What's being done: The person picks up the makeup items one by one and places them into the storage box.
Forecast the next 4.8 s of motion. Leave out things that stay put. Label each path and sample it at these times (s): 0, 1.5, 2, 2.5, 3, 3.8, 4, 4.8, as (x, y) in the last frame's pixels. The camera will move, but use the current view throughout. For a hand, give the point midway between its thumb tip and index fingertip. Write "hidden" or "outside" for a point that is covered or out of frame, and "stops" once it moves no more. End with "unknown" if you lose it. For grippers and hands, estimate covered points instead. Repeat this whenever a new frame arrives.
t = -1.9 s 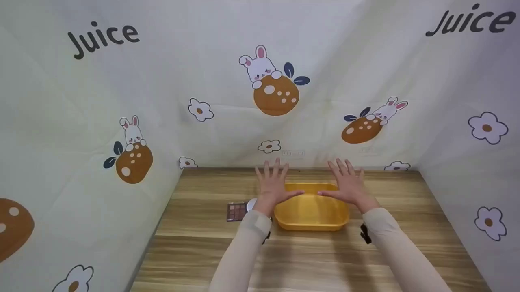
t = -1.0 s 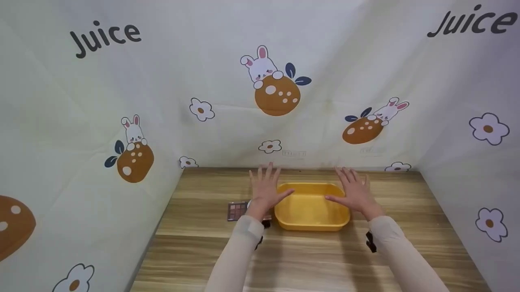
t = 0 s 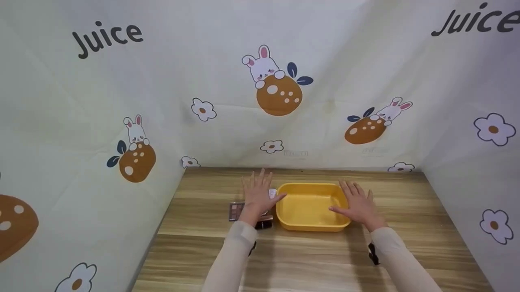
left hand: (276, 186) (266, 192) (267, 194) (269, 200) (269, 200) (269, 198) (269, 197) (267, 192)

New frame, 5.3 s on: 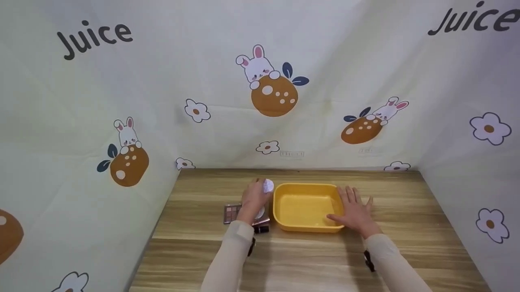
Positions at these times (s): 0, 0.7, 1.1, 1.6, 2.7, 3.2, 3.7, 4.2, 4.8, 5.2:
small round white jar with patterned lid: (266, 186) (273, 181) (279, 182) (289, 187) (310, 194) (315, 196) (322, 198) (325, 201) stops
left hand: (265, 188) (271, 183) (277, 184) (286, 189) (307, 198) (312, 199) (318, 201) (323, 204) (320, 214) (318, 218)

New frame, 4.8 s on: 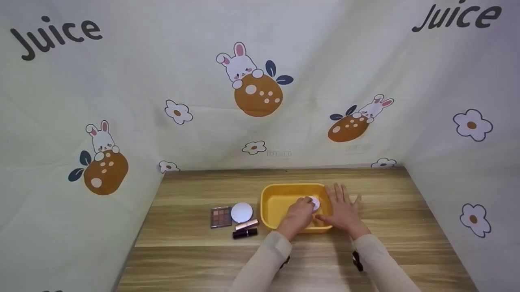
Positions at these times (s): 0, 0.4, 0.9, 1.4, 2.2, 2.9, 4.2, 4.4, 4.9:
round white powder compact: (241, 213) (241, 213) (241, 213) (241, 213) (241, 213) (243, 212) (245, 201) (247, 197) (257, 192)
left hand: (309, 214) (307, 218) (310, 216) (308, 213) (248, 207) (244, 215) (243, 204) (247, 200) (256, 195)

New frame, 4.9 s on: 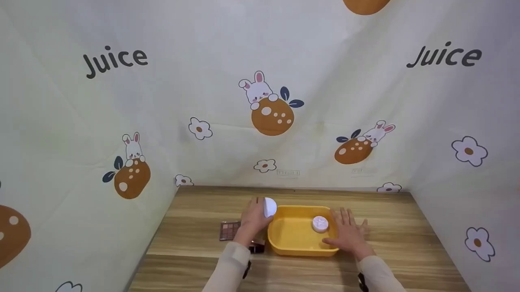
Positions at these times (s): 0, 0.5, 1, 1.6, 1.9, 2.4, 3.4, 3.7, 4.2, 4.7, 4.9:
round white powder compact: (266, 207) (275, 208) (280, 210) (287, 214) (290, 216) (294, 220) (301, 229) stops
left hand: (265, 210) (273, 211) (279, 213) (285, 217) (288, 219) (292, 223) (298, 231) stops

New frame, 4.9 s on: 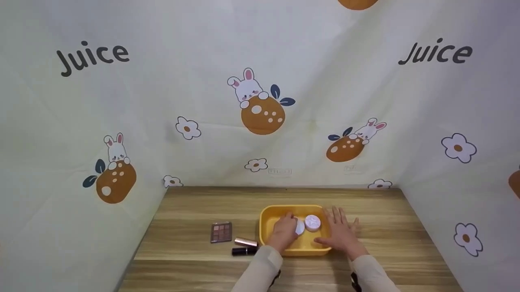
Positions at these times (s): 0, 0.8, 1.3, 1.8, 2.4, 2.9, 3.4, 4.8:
left hand: (292, 232) (294, 227) (290, 224) (265, 225) (253, 245) (248, 254) (247, 259) (245, 263)

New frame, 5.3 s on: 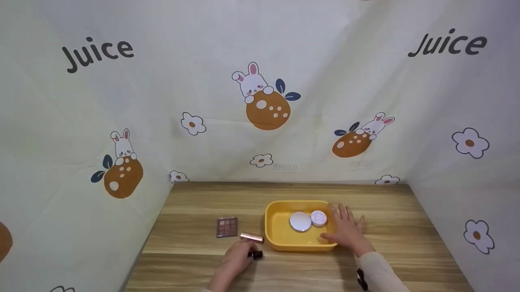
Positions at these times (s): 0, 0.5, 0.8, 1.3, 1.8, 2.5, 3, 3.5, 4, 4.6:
black lipstick tube: (253, 254) (254, 253) (255, 251) (256, 251) (257, 250) (259, 246) (261, 241) (263, 236) (268, 232) (278, 230)
left hand: (250, 258) (252, 258) (253, 255) (254, 254) (256, 253) (257, 250) (259, 245) (261, 239) (266, 235) (277, 233)

